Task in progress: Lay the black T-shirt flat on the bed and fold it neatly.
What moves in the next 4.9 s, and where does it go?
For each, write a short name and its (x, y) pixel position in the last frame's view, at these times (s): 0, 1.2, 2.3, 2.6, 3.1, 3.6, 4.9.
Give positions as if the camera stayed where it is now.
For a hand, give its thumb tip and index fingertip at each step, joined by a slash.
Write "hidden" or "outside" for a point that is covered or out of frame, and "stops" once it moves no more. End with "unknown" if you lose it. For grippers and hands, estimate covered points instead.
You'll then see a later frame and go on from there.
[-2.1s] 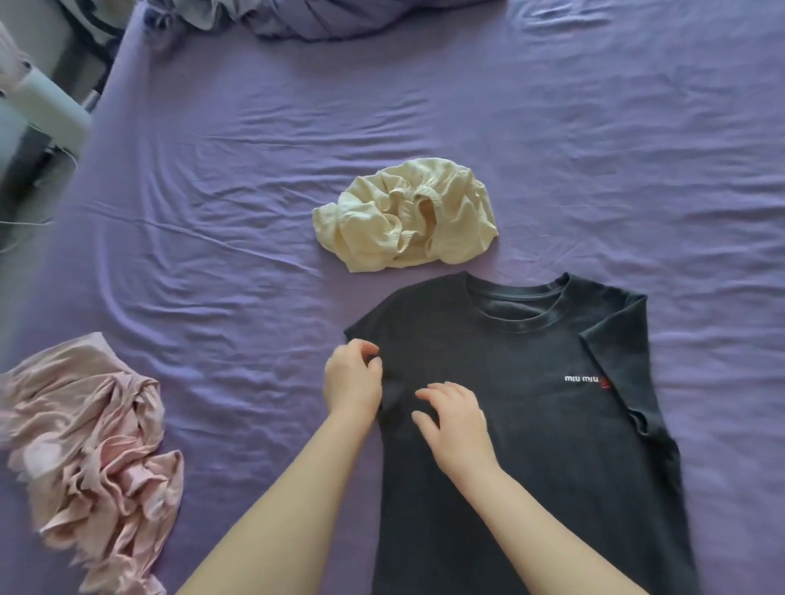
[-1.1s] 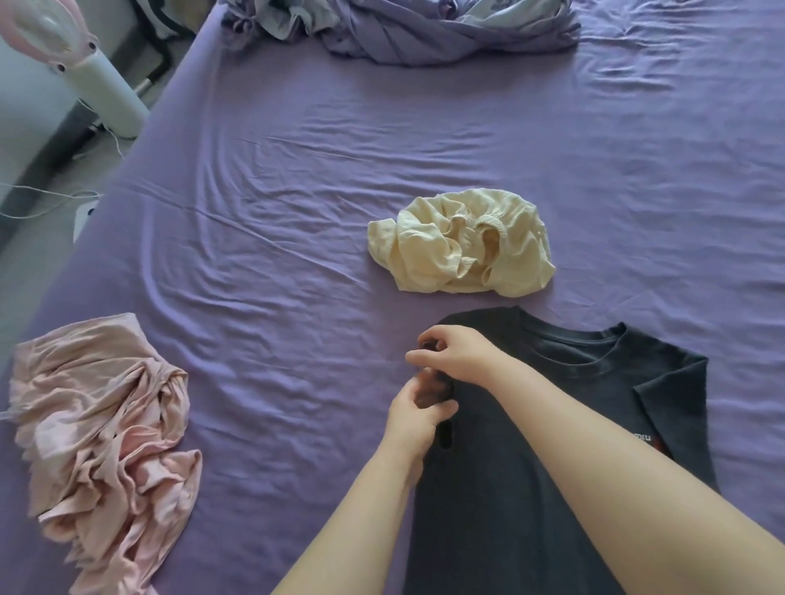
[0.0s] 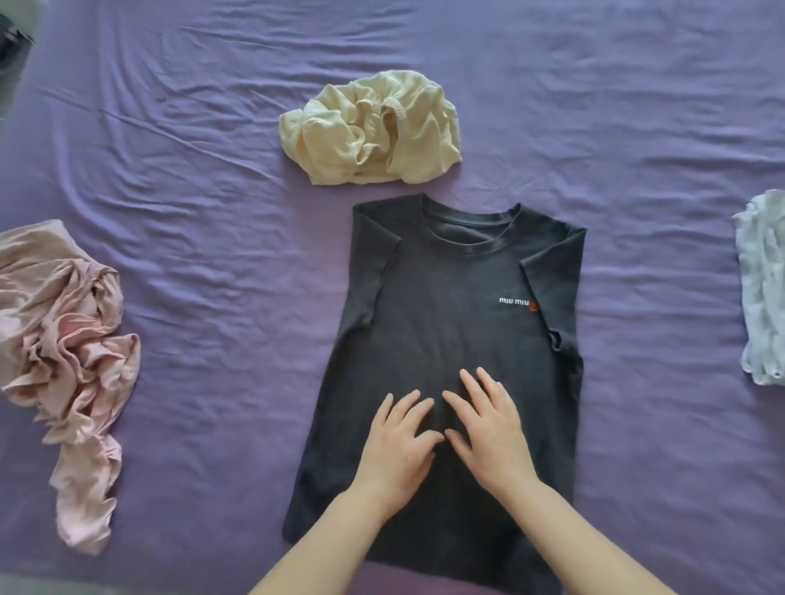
black T-shirt: (448, 374) (453, 372) (460, 305) (458, 302) (461, 305) (450, 292) (422, 288)
left hand: (425, 473)/(435, 458) (364, 491)/(370, 492) (375, 206)/(371, 202) (371, 202)/(366, 199) (467, 249)/(470, 227) (566, 260)/(554, 217) (493, 327)/(435, 266)
right hand: (452, 443)/(451, 401) (496, 522)/(489, 517) (539, 221)/(538, 214) (516, 286)/(535, 230) (568, 236)/(569, 231) (590, 235)/(599, 235) (474, 256)/(446, 214)

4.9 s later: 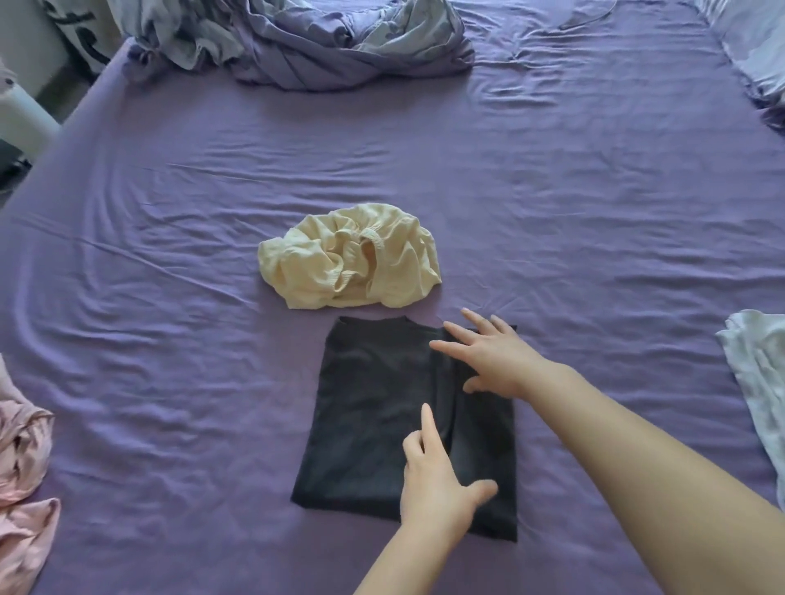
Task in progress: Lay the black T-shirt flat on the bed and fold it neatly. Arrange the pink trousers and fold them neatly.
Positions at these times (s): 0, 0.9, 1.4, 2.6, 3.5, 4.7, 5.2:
black T-shirt: (407, 417) (377, 421) (381, 418) outside outside outside outside
left hand: (492, 472)/(420, 397) (323, 454)/(314, 439) (354, 375)/(334, 382) outside outside outside outside
right hand: (462, 380)/(428, 336) (364, 339)/(368, 280) (426, 394)/(446, 391) outside outside outside/(427, 548) outside/(53, 583)

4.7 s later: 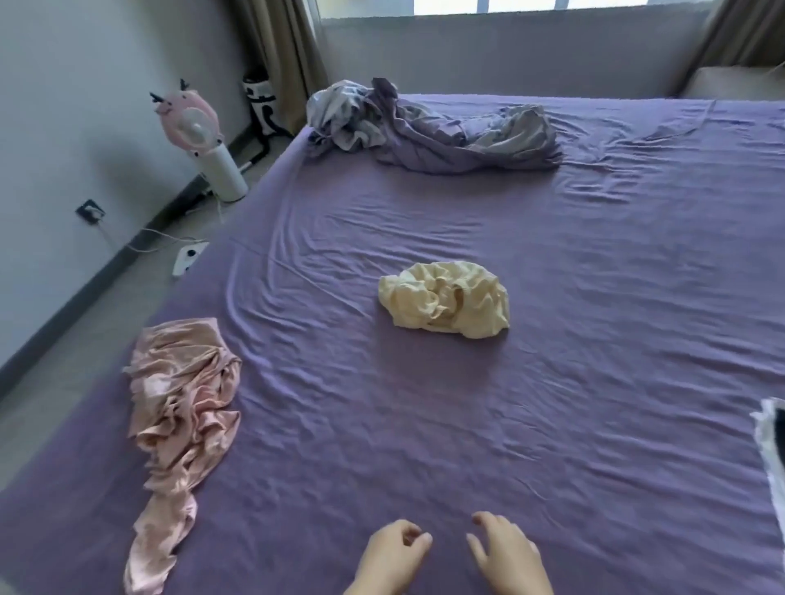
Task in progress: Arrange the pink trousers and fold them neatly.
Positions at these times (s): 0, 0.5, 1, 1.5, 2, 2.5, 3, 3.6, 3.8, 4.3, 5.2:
pink trousers: (182, 417) (182, 417) (186, 409) (202, 428) (333, 519) (427, 584) (416, 571) (425, 557) (461, 547) (609, 511) hidden
left hand: (432, 535)/(425, 536) (178, 502)/(181, 494) (172, 446)/(132, 428) (187, 412)/(210, 430) (421, 556)/(419, 532) (409, 577)/(405, 550) (348, 490)/(330, 476) (405, 495)/(429, 468) (433, 484)/(488, 454) unknown
right hand: (461, 522)/(466, 497) (230, 470)/(236, 456) (182, 429)/(151, 408) (229, 435)/(212, 430) outside outside (415, 534)/(399, 504) (422, 481)/(420, 431) (454, 465)/(450, 395) unknown

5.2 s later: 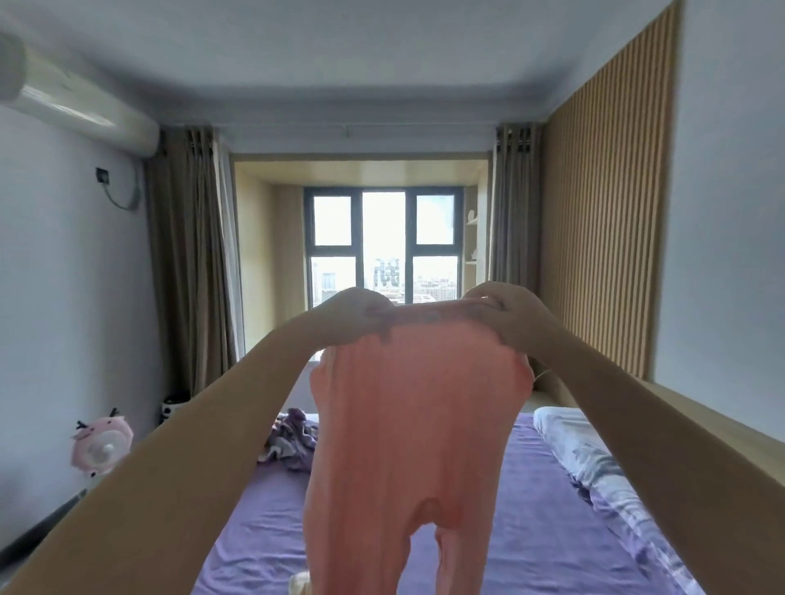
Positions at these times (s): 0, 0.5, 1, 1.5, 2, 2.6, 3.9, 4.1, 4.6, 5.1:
pink trousers: (415, 448) (416, 555) (382, 571) (396, 575) outside outside outside outside outside outside
left hand: (395, 320)/(387, 336) (409, 456)/(405, 464) (351, 463)/(365, 473) (386, 449)/(395, 466) outside outside outside outside outside outside
right hand: (463, 303)/(458, 308) (441, 428)/(431, 427) (435, 515)/(427, 511) (391, 523)/(410, 527) (383, 570)/(381, 544) outside outside outside outside outside

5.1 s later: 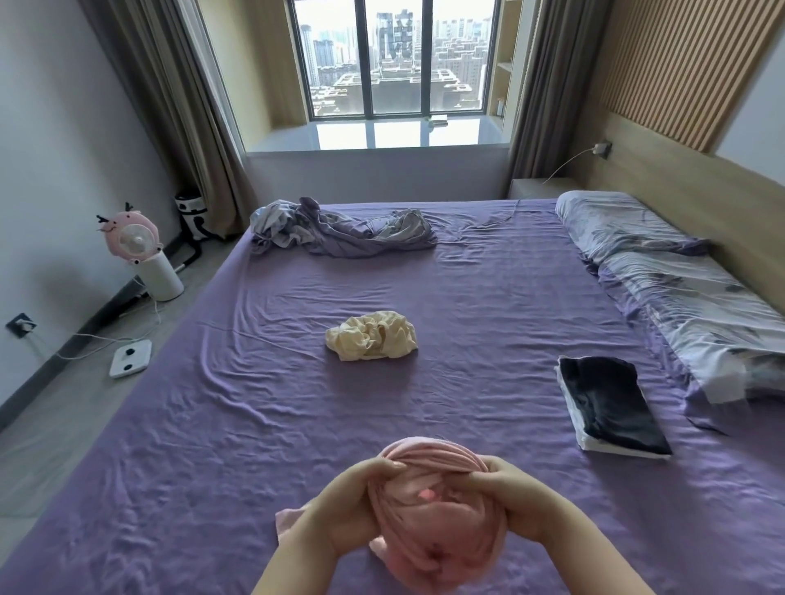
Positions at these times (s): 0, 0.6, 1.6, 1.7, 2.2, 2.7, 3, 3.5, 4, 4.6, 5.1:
pink trousers: (435, 513) (430, 526) (426, 524) (425, 522) (432, 521) (405, 502) (398, 496) (415, 506) (412, 508) (403, 505) (412, 506)
left hand: (412, 473)/(441, 464) (422, 483)/(435, 472) (422, 512)/(418, 487) (418, 502)/(421, 488) (426, 509)/(438, 462) (409, 443)/(429, 447) (375, 464)/(361, 462) (389, 435)/(404, 435) (415, 431)/(413, 432) (388, 425)/(384, 422) (424, 417)/(419, 427)
right hand: (443, 484)/(427, 476) (439, 506)/(419, 484) (447, 492)/(421, 470) (439, 494)/(416, 470) (443, 485)/(426, 464) (433, 469)/(437, 464) (461, 408)/(459, 407) (444, 422)/(443, 428) (429, 440)/(433, 434) (431, 440)/(432, 436) (423, 418)/(432, 416)

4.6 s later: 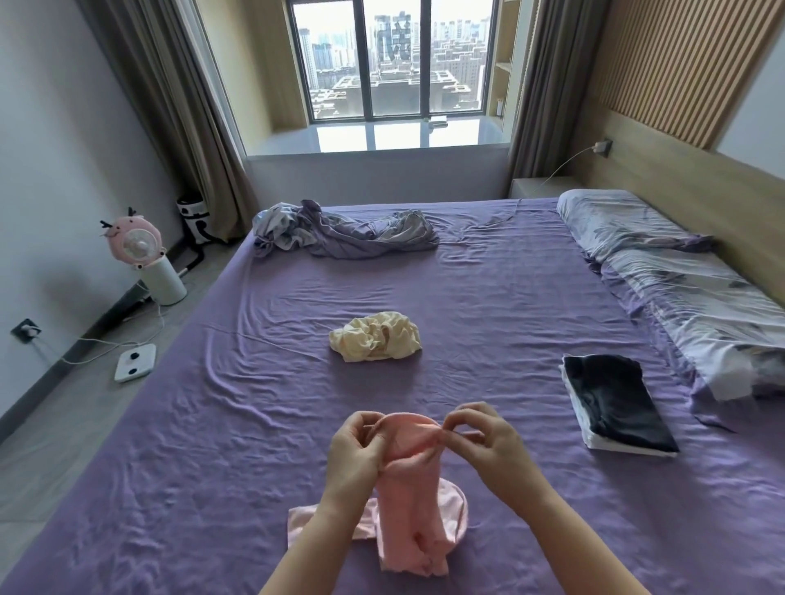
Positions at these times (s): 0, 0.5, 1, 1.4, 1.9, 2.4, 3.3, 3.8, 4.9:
pink trousers: (411, 503) (421, 503) (419, 495) (416, 487) (419, 489) (421, 483) (419, 484) (431, 480) (431, 477)
left hand: (395, 424)/(391, 421) (431, 416)/(427, 426) (392, 386)/(396, 392) (379, 387)/(377, 392) (439, 412)/(431, 408) (399, 386)/(405, 394) (423, 418)/(428, 408) (440, 416)/(439, 414) (431, 388)/(423, 363)
right hand: (438, 438)/(439, 434) (430, 416)/(439, 414) (422, 424)/(423, 417) (435, 413)/(433, 408) (455, 395)/(446, 384) (461, 416)/(448, 416) (459, 384)/(459, 374) (454, 384)/(451, 381) (467, 371)/(454, 368)

